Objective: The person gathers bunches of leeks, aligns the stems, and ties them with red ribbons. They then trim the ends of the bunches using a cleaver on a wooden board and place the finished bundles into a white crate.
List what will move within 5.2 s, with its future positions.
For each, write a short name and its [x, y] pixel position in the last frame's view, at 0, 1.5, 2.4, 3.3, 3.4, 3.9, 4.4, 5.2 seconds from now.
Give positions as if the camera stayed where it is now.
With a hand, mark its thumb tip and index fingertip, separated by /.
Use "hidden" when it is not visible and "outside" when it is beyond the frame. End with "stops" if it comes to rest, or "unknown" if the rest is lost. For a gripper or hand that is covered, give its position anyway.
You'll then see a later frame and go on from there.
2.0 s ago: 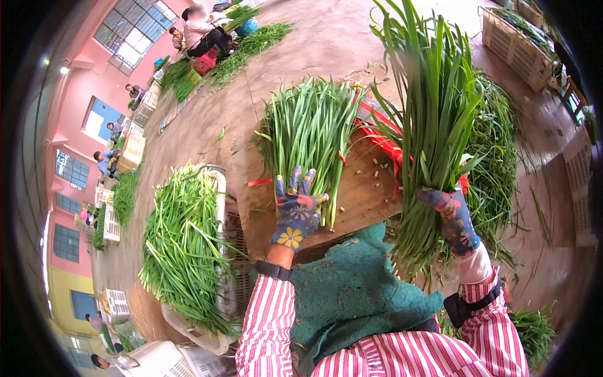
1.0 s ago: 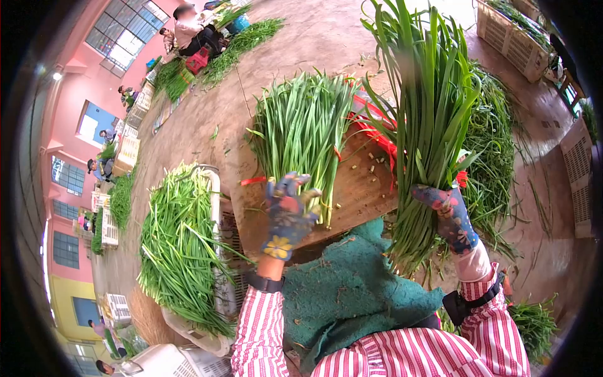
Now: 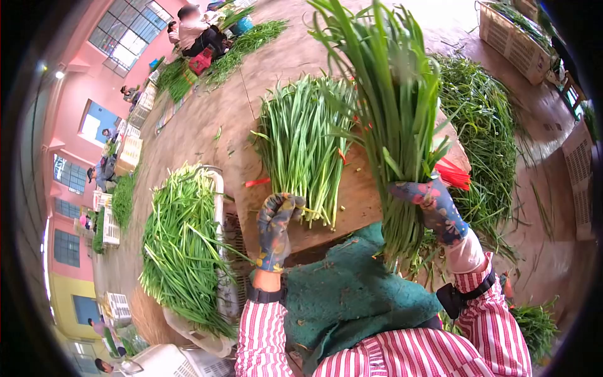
bunch of green leeks: [398, 132] [307, 90] [297, 262] [241, 320] [241, 315] [286, 278] [297, 294] [313, 277]
left hand: [290, 202]/[289, 197] [367, 139]/[318, 102] [317, 292]/[291, 257] [245, 347]/[209, 285] [245, 325]/[219, 276] [207, 282]/[213, 270] [221, 284]/[226, 272] [211, 270]/[211, 258]
right hand: [405, 191]/[394, 182] [420, 244]/[399, 214] [344, 310]/[323, 265] [305, 334]/[294, 315] [302, 336]/[292, 316] [442, 268]/[429, 242] [431, 308]/[417, 283] [439, 300]/[426, 274]

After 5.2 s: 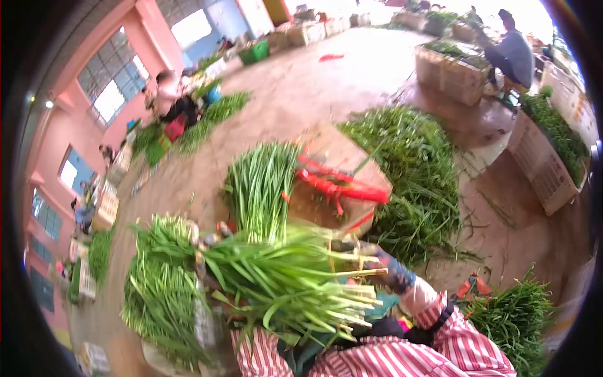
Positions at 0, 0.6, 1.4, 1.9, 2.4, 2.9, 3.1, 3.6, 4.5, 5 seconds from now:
bunch of green leeks: [259, 269] [239, 273] [238, 278] [237, 281] [218, 284] [213, 295] [203, 299] [202, 296] [217, 283] [213, 281]
left hand: [188, 260]/[189, 250] [181, 268]/[180, 259] unknown
right hand: [359, 275]/[345, 259] [357, 266]/[352, 251] [331, 284]/[301, 272] [328, 299]/[312, 288] [405, 287]/[398, 280] [333, 293]/[328, 289] [402, 283]/[398, 280] [327, 263]/[317, 251] [325, 300]/[295, 267] [290, 303]/[274, 295]

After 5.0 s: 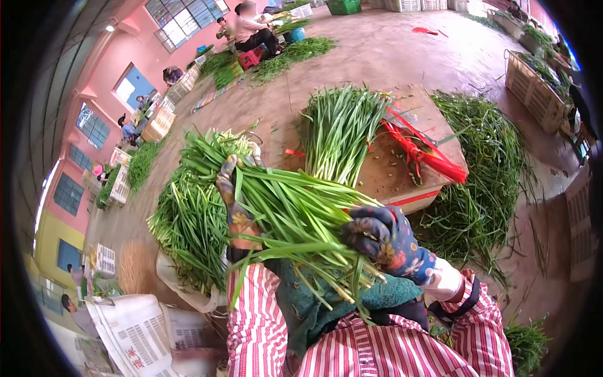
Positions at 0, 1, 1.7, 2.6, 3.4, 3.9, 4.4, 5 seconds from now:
bunch of green leeks: [273, 203] [261, 195] [247, 202] [243, 208] [251, 216] [255, 217] [270, 220] [294, 209]
left hand: [230, 155]/[238, 160] [202, 140]/[210, 148] [185, 152]/[191, 158] [175, 160]/[182, 163] [179, 167]/[187, 166] [183, 164]/[191, 160] [207, 168]/[215, 163] [270, 159]/[277, 152]
right hand: [356, 249]/[345, 235] [378, 257]/[372, 224] [431, 242]/[425, 248] [444, 255]/[447, 253] [417, 255]/[410, 249] [414, 233]/[406, 216] [412, 248]/[418, 243] [339, 220]/[313, 211]

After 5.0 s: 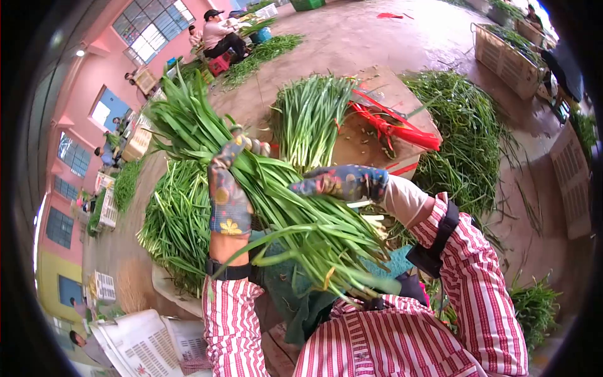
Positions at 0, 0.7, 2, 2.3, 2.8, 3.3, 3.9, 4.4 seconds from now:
bunch of green leeks: [264, 188] [286, 210] [276, 222] [273, 224] [255, 218] [248, 216] [261, 225] [254, 228]
left hand: [235, 143]/[240, 137] [240, 172]/[247, 176] [224, 195]/[230, 183] [219, 199]/[227, 187] [201, 203]/[202, 186] [212, 216]/[202, 185] [209, 212]/[210, 202] [199, 220]/[204, 228]
right hand: [310, 195]/[284, 190] [352, 175]/[331, 176] [439, 194]/[428, 196] [424, 224]/[419, 221] [344, 231]/[340, 223] [336, 223]/[336, 221] [380, 215]/[386, 215] [377, 232]/[369, 228]

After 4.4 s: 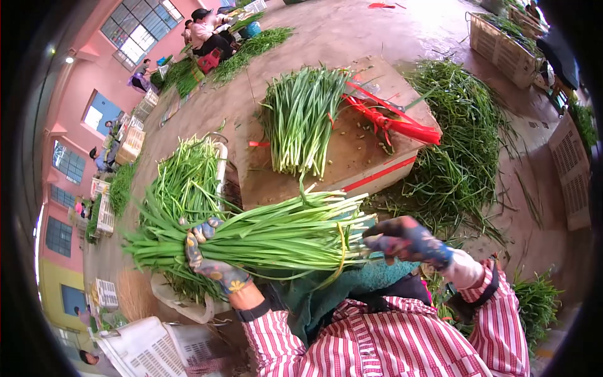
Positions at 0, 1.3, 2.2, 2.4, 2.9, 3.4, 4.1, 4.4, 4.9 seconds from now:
bunch of green leeks: [247, 240] [251, 254] [259, 256] [256, 260] [250, 264] [249, 264] [243, 247] [239, 234] [219, 205]
left hand: [188, 236]/[194, 244] [190, 252]/[189, 238] [202, 249]/[201, 236] [200, 248]/[198, 236] [198, 263]/[190, 240] [199, 271]/[189, 252] [179, 237]/[180, 226] [177, 215]/[181, 217] [156, 194]/[162, 197]
right hand: [378, 240]/[370, 234] [359, 252]/[348, 235] [391, 258]/[394, 254] [435, 250]/[438, 243] [322, 232]/[326, 226] [392, 219]/[398, 222] [358, 235]/[353, 231] [399, 224]/[391, 230] [350, 241]/[322, 233]

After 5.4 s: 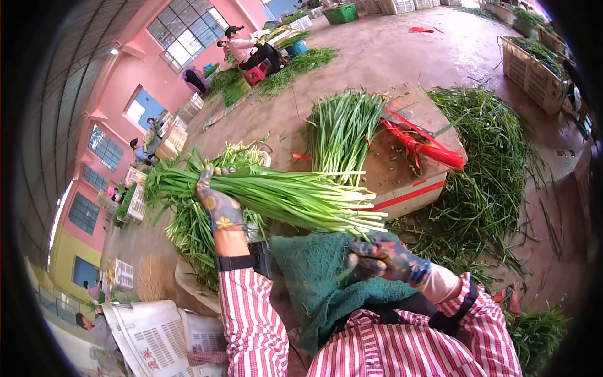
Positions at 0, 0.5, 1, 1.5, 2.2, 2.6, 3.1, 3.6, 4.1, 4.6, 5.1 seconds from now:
bunch of green leeks: [262, 193] [259, 187] [273, 188] [274, 192] [275, 209] [279, 212] [275, 215] [268, 219] [266, 217] [265, 219] [269, 216]
left hand: [207, 165]/[210, 171] [197, 173]/[201, 174] [207, 185]/[212, 186] [209, 185]/[214, 186] [201, 186]/[207, 176] [207, 184]/[214, 194] [203, 194]/[210, 189] [195, 206]/[202, 213] [191, 207]/[195, 198] [195, 206]/[198, 204] [199, 202]/[208, 209]
right hand: [365, 242]/[358, 260] [443, 262]/[443, 248] [338, 212]/[327, 218] [337, 220]/[330, 216] [402, 197]/[394, 187] [433, 216]/[427, 221] [381, 232]/[377, 208] [395, 229]/[391, 223] [380, 234]/[378, 221] [420, 225]/[418, 220] [375, 235]/[374, 225]

